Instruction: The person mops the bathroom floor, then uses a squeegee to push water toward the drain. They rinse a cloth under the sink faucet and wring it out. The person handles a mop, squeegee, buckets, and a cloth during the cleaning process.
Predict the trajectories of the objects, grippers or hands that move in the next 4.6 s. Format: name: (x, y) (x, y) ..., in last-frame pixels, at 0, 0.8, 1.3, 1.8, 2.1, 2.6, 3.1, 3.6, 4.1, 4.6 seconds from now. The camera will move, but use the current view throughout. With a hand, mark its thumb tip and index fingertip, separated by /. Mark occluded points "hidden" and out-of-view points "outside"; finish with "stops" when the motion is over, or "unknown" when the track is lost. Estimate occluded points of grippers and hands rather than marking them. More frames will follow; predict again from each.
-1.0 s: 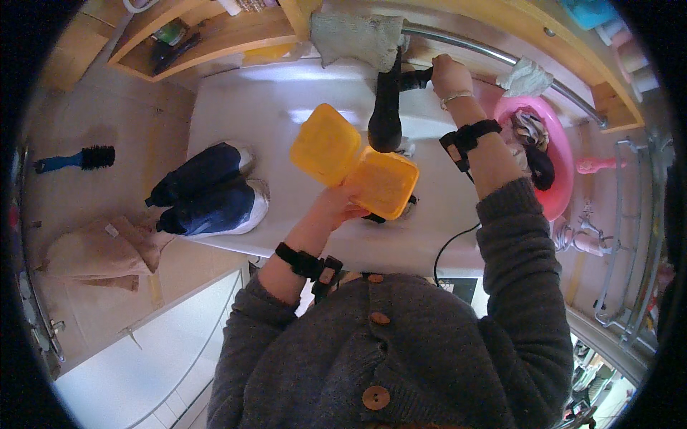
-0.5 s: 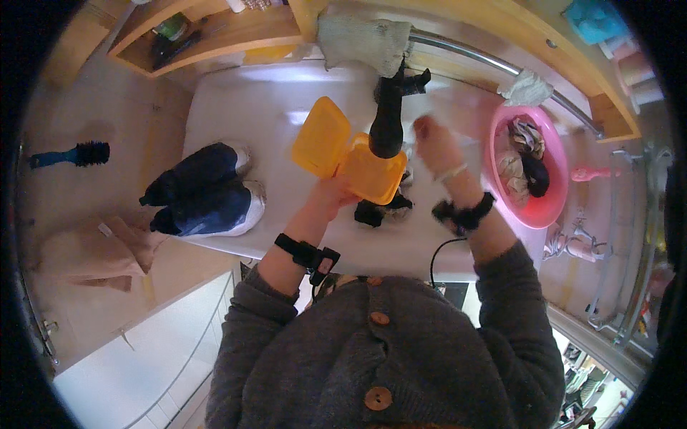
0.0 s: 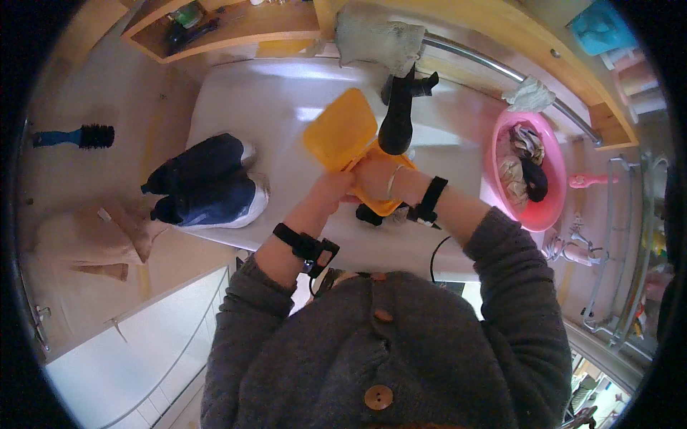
orange plastic box with hinged lid: (363, 161) (360, 163) (358, 164) (345, 161) (342, 166) (347, 165) (342, 160) (338, 158) (352, 161) (345, 164)
left hand: (361, 164)/(362, 158) (355, 175)/(356, 164) (350, 181)/(352, 169) (337, 177)/(341, 163) (339, 177)/(342, 168) (341, 174)/(343, 165) (339, 174)/(339, 161) (334, 172)/(336, 162) (338, 169)/(338, 160) (331, 179)/(332, 163)
right hand: (352, 179)/(353, 173) (346, 190)/(344, 176) (344, 165)/(342, 160) (335, 182)/(330, 168) (334, 188)/(331, 174) (335, 176)/(336, 167) (335, 176)/(336, 167) (331, 177)/(330, 165) (337, 177)/(339, 167) (332, 180)/(337, 166)

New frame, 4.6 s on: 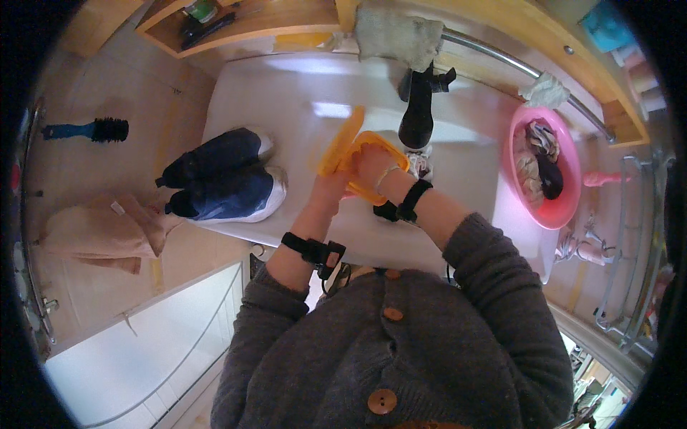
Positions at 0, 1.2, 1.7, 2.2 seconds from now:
orange plastic box with hinged lid: (363, 159) (379, 156) (357, 152) (360, 154)
left hand: (349, 174)/(350, 158) (358, 165)/(356, 155) (337, 164)/(338, 147) (339, 162)/(341, 149)
right hand: (350, 175)/(355, 162) (352, 160)/(347, 158) (357, 148)/(355, 142) (348, 170)/(347, 159)

